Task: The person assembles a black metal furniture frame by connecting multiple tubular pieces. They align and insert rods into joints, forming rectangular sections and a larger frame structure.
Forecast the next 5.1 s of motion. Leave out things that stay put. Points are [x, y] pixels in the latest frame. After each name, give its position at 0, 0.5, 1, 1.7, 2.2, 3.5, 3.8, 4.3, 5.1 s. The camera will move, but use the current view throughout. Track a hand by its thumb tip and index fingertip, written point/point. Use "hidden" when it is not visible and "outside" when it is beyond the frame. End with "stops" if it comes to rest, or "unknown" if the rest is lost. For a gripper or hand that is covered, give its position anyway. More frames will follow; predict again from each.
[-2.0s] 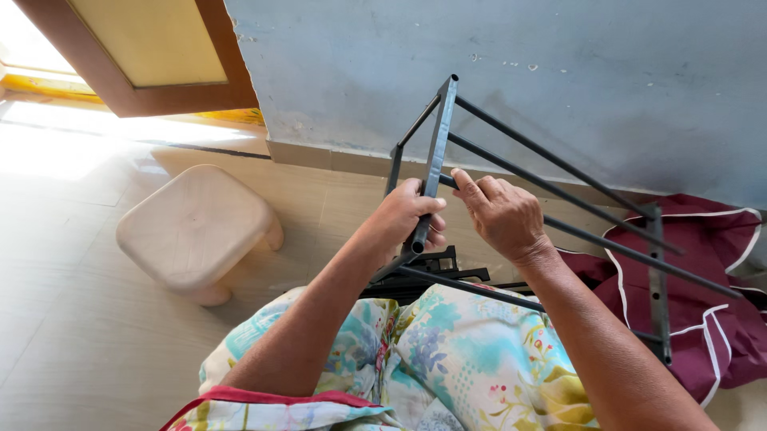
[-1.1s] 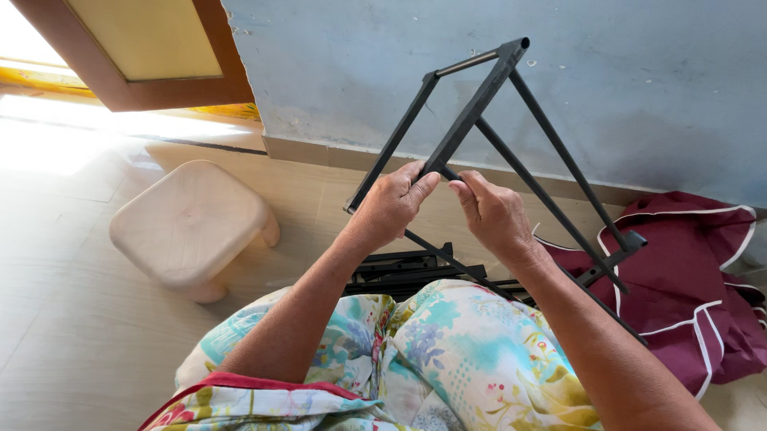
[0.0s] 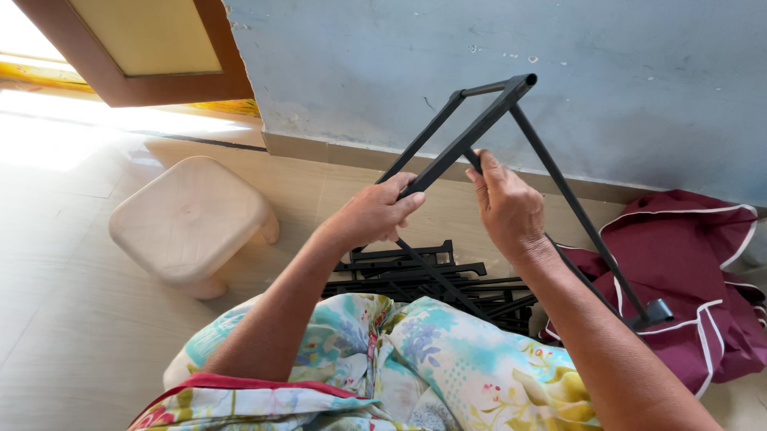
black rectangular rack frame: [439, 165] [425, 168] [411, 171] [400, 138] [415, 153] [394, 163] [384, 187] [340, 125] [432, 202]
long black rod: [554, 245] [508, 262] [496, 264] [496, 298] hidden hidden hidden hidden hidden
long black rod with end bracket: [575, 206] [533, 199] [517, 204] [536, 201] [542, 227] [523, 251] [502, 243] [534, 314] hidden
long black rod: [437, 278] [422, 267] [410, 261] [407, 249] [403, 264] [361, 342] hidden hidden hidden
left hand: [426, 194]/[419, 187] [425, 177]/[417, 173] [422, 170]/[415, 161] [390, 148]/[389, 147] [409, 161]/[409, 162] [445, 167]/[428, 156] [433, 152]/[414, 157] [273, 89]/[291, 104] [363, 122]/[389, 151]
right hand: [468, 172]/[481, 151] [445, 180]/[452, 206] [433, 183]/[442, 212] [424, 223]/[431, 238] [430, 231]/[432, 225] [469, 163]/[476, 190] [447, 166]/[466, 176] [404, 273]/[418, 271] [507, 166]/[542, 143]

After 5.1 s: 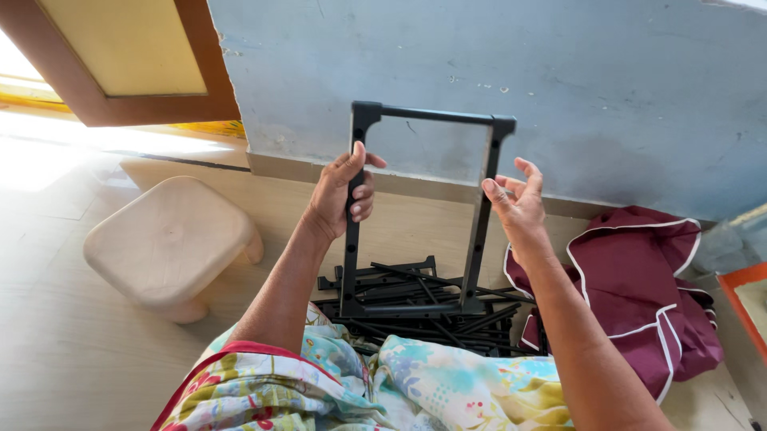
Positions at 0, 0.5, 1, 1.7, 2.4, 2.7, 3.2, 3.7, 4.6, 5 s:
black rectangular rack frame: [419, 213] [415, 241] [403, 252] [402, 255] [392, 255] [404, 272] [389, 267] [381, 247] [431, 179] [445, 178]
left hand: [356, 140]/[379, 167] [422, 189]/[417, 190] [430, 180]/[405, 185] [410, 178]/[396, 185] [414, 175]/[414, 183] [441, 194]/[425, 206] [420, 175]/[415, 200] [397, 137]/[380, 170] [368, 161]/[369, 185] [424, 224]/[414, 187]
right hand: [486, 181]/[516, 161] [465, 192]/[473, 190] [453, 221]/[428, 241] [438, 221]/[436, 246] [452, 212]/[450, 242] [438, 227]/[428, 244] [427, 221]/[434, 240] [444, 225]/[442, 224] [469, 209]/[477, 225] [483, 196]/[482, 218]

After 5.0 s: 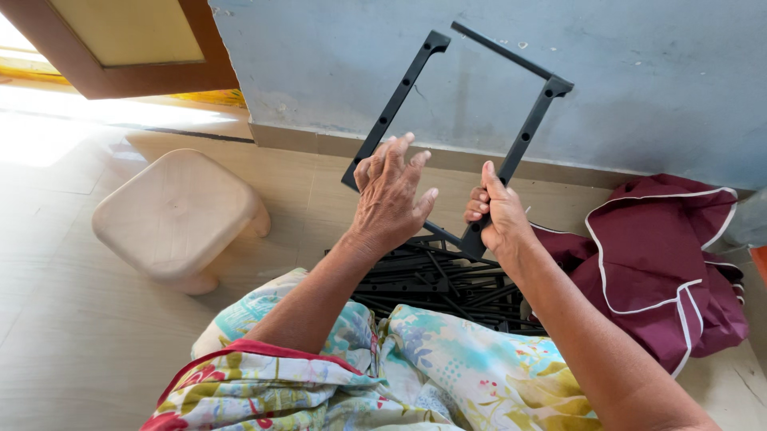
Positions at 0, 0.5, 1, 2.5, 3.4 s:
black rectangular rack frame: [453, 141] [469, 125] [501, 171] [438, 184] [397, 198]
left hand: [429, 191]/[420, 151] [388, 137]/[404, 148] [451, 155]/[457, 177] [452, 221]/[410, 206] [369, 116]/[349, 153]
right hand: [493, 161]/[491, 185] [486, 159]/[466, 180] [476, 143]/[468, 139] [459, 233]/[477, 230] [442, 263]/[458, 260]

